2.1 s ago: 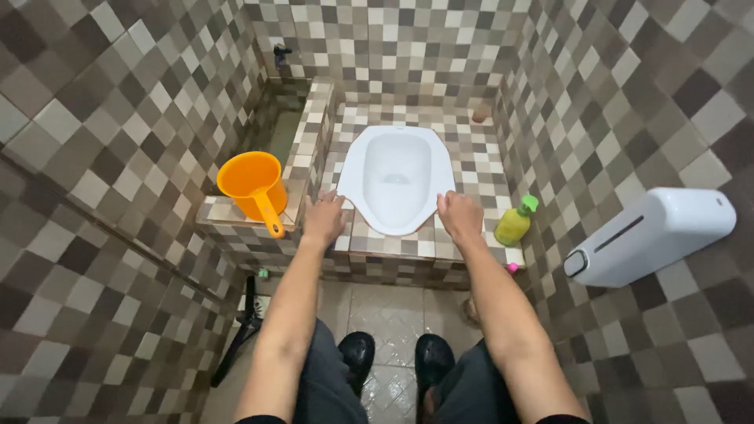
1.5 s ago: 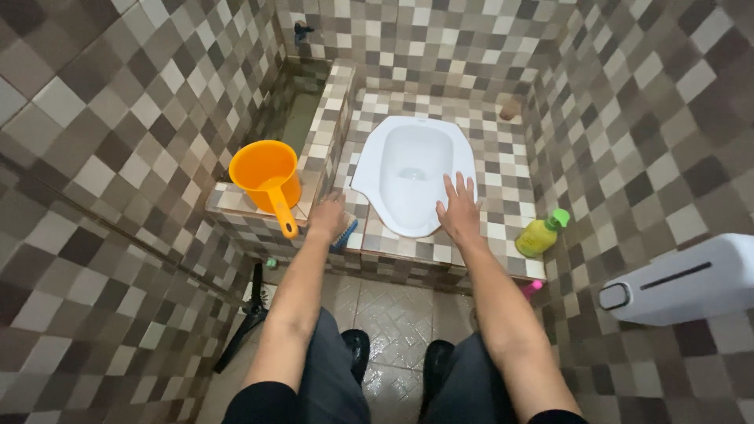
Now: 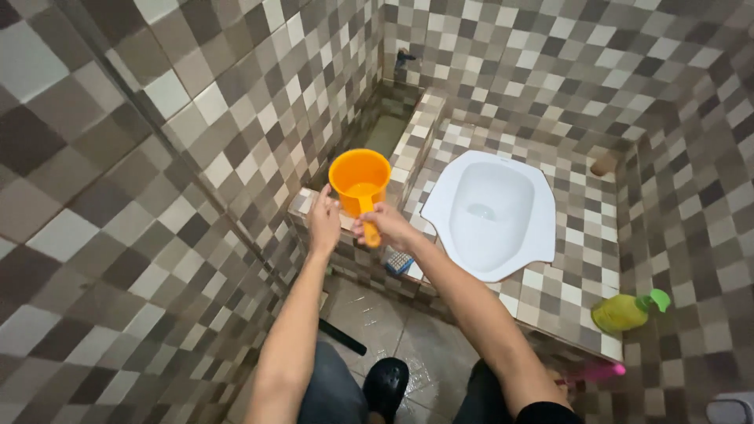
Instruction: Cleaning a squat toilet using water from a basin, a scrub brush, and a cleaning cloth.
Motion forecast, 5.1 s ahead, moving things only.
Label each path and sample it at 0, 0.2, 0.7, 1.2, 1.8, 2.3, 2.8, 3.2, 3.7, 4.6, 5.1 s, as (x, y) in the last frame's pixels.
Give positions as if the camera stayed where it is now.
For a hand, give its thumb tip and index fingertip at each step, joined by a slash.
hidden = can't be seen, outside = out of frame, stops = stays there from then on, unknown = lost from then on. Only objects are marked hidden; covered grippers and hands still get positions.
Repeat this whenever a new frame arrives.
orange plastic water dipper: (360, 185) (374, 146) (361, 164) (350, 165) (437, 172) (515, 239) (493, 243) (490, 244) (484, 233) (468, 168) (540, 250)
left hand: (335, 203)/(327, 185) (345, 229)/(330, 212) (347, 221)/(333, 212) (349, 224)/(333, 213) (400, 227)/(395, 201) (444, 228)/(448, 218) (445, 222)/(448, 225) (448, 229)/(444, 228) (424, 226)/(425, 225) (413, 238)/(414, 234) (427, 247)/(428, 236)
right hand: (356, 214)/(360, 212) (372, 184)/(376, 175) (365, 192)/(367, 193) (368, 172)/(364, 181) (459, 191)/(454, 193) (538, 263)/(535, 269) (519, 269)/(511, 269) (515, 266)/(509, 268) (503, 250)/(510, 245) (480, 181)/(485, 181) (573, 238)/(559, 243)

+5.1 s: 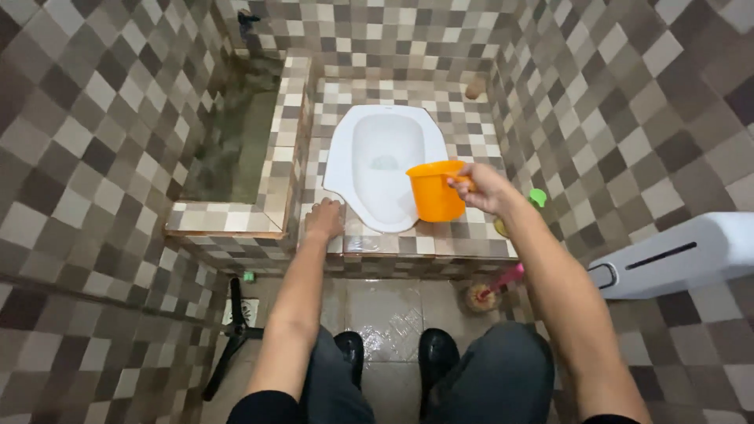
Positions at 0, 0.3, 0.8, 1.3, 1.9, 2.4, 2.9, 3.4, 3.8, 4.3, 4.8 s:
orange plastic water dipper: (437, 190) (471, 183) (490, 148) (469, 145) (381, 75) (383, 145) (381, 195) (445, 212) (493, 187) (536, 140) (443, 114)
left hand: (339, 219)/(337, 208) (343, 222)/(335, 209) (333, 217)/(325, 197) (333, 219)/(327, 202) (342, 233)/(329, 207) (323, 235)/(325, 218) (346, 214)/(342, 217) (393, 217)/(392, 219) (399, 218)/(398, 218) (395, 221)/(394, 195) (358, 223)/(355, 206)
right hand: (457, 171)/(448, 180) (484, 148)/(475, 152) (495, 126)/(489, 123) (466, 131)/(464, 132) (381, 97)/(385, 82) (395, 176)/(391, 156) (401, 228)/(392, 208) (458, 236)/(446, 217) (495, 227)/(486, 212) (523, 197)/(520, 180) (455, 184)/(450, 182)

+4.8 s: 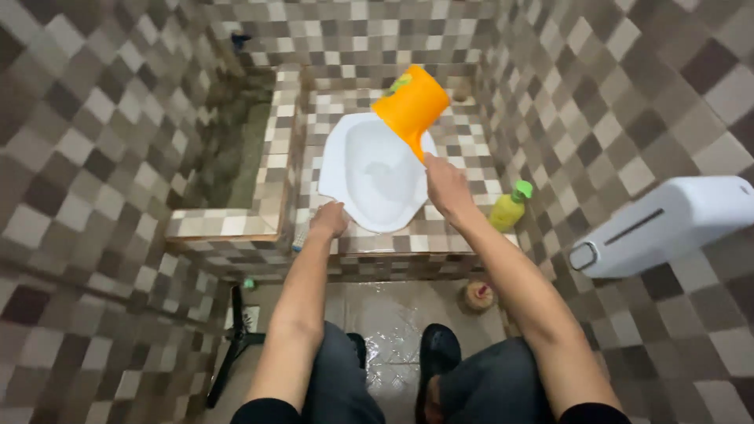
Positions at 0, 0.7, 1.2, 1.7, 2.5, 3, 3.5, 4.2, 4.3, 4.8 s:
orange plastic water dipper: (411, 106) (219, 148) (205, 161) (307, 177) (397, 195) (380, 170) (402, 180) (405, 168) (399, 165) (390, 166)
left hand: (346, 221)/(343, 205) (219, 226)/(216, 228) (222, 226)/(218, 228) (295, 203)/(295, 204) (364, 185)/(362, 196) (355, 162)/(353, 166) (385, 167)/(385, 165) (384, 160)/(386, 156) (378, 157)/(380, 154) (368, 155)/(367, 157)
right hand: (428, 171)/(424, 170) (252, 178)/(250, 176) (236, 156)/(235, 157) (342, 160)/(340, 167) (425, 183)/(421, 183) (430, 179)/(425, 179) (413, 182)/(414, 180) (424, 174)/(429, 187) (415, 171)/(417, 185) (434, 169)/(433, 161)

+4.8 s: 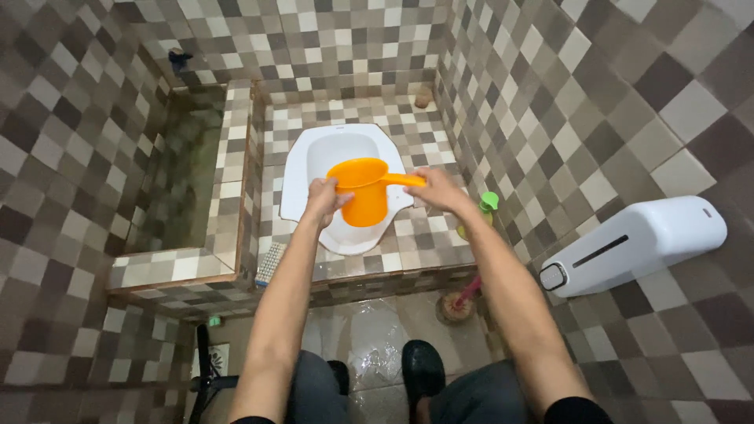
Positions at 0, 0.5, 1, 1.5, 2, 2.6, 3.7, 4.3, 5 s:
orange plastic water dipper: (360, 191) (418, 171) (442, 180) (435, 160) (439, 172) (421, 178) (327, 198) (339, 168) (333, 148)
left hand: (335, 180)/(336, 181) (293, 201)/(293, 199) (280, 228)/(281, 224) (277, 237)/(278, 230) (273, 240)/(281, 236) (271, 240)/(279, 237) (253, 244)/(253, 242) (285, 238)/(287, 234) (289, 232)/(292, 226)
right hand: (406, 193)/(405, 183) (429, 161)/(435, 152) (455, 153)/(459, 145) (448, 148)/(450, 141) (451, 153)/(451, 144) (424, 167)/(421, 160) (336, 196)/(326, 189) (353, 193)/(341, 194) (355, 184)/(346, 193)

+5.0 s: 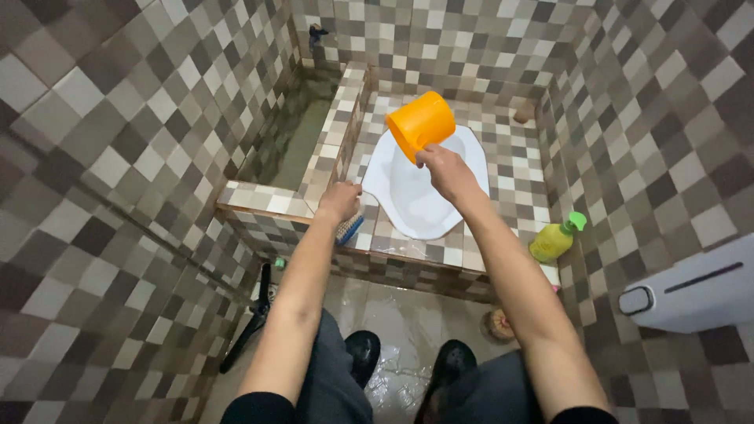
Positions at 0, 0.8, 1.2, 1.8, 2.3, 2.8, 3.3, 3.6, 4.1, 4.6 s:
orange plastic water dipper: (421, 125) (365, 99) (283, 129) (309, 94) (380, 131) (368, 139) (391, 124) (403, 106) (430, 129) (503, 142)
left hand: (356, 199)/(359, 195) (324, 177)/(321, 175) (303, 190)/(298, 187) (339, 178)/(339, 176) (361, 172)/(366, 173) (342, 172)/(352, 176) (359, 180)/(361, 183) (358, 179)/(359, 180) (360, 183)/(364, 180) (368, 187)/(369, 183)
right hand: (431, 163)/(420, 169) (374, 135)/(366, 138) (299, 159)/(286, 163) (343, 105)/(346, 97) (396, 155)/(387, 161) (389, 155)/(382, 157) (402, 149)/(397, 153) (416, 140)/(411, 143) (457, 141)/(454, 138) (506, 175)/(494, 172)

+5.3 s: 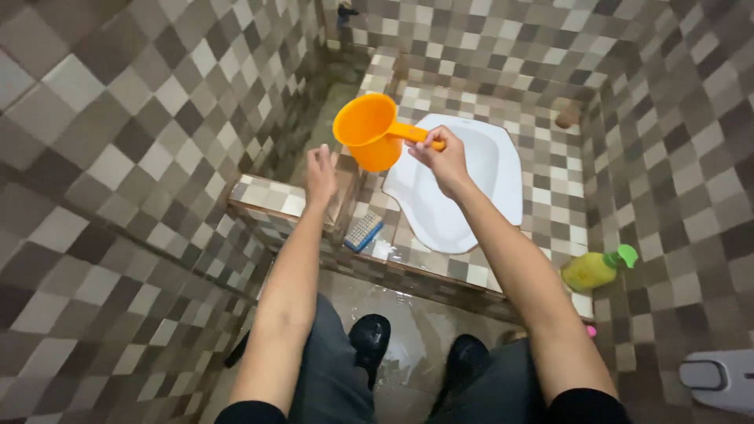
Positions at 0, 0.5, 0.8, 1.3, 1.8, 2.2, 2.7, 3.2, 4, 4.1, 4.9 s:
orange plastic water dipper: (371, 132) (340, 147) (342, 146) (339, 146) (292, 148) (291, 143) (300, 146) stops
blue scrub brush with white bristles: (363, 231) (363, 231) (363, 231) (363, 231) (363, 231) (363, 231) (368, 230) (446, 229) (491, 251) (497, 260) (540, 279)
left hand: (323, 147)/(324, 152) (318, 150)/(309, 152) (323, 151)/(306, 148) (332, 168)/(330, 162) (283, 180)/(283, 164) (291, 184)/(292, 165) (300, 181)/(298, 157) (365, 184)/(373, 154) (537, 225)/(546, 211) (558, 236)/(570, 221) (581, 267)/(596, 247)
right hand: (417, 142)/(425, 141) (393, 166)/(401, 133) (402, 170)/(411, 145) (416, 152)/(409, 150) (358, 158)/(355, 153) (369, 213)/(363, 194) (381, 236)/(370, 212) (450, 246)/(458, 223) (503, 255)/(511, 245) (505, 259)/(513, 249) (545, 286)/(542, 286)

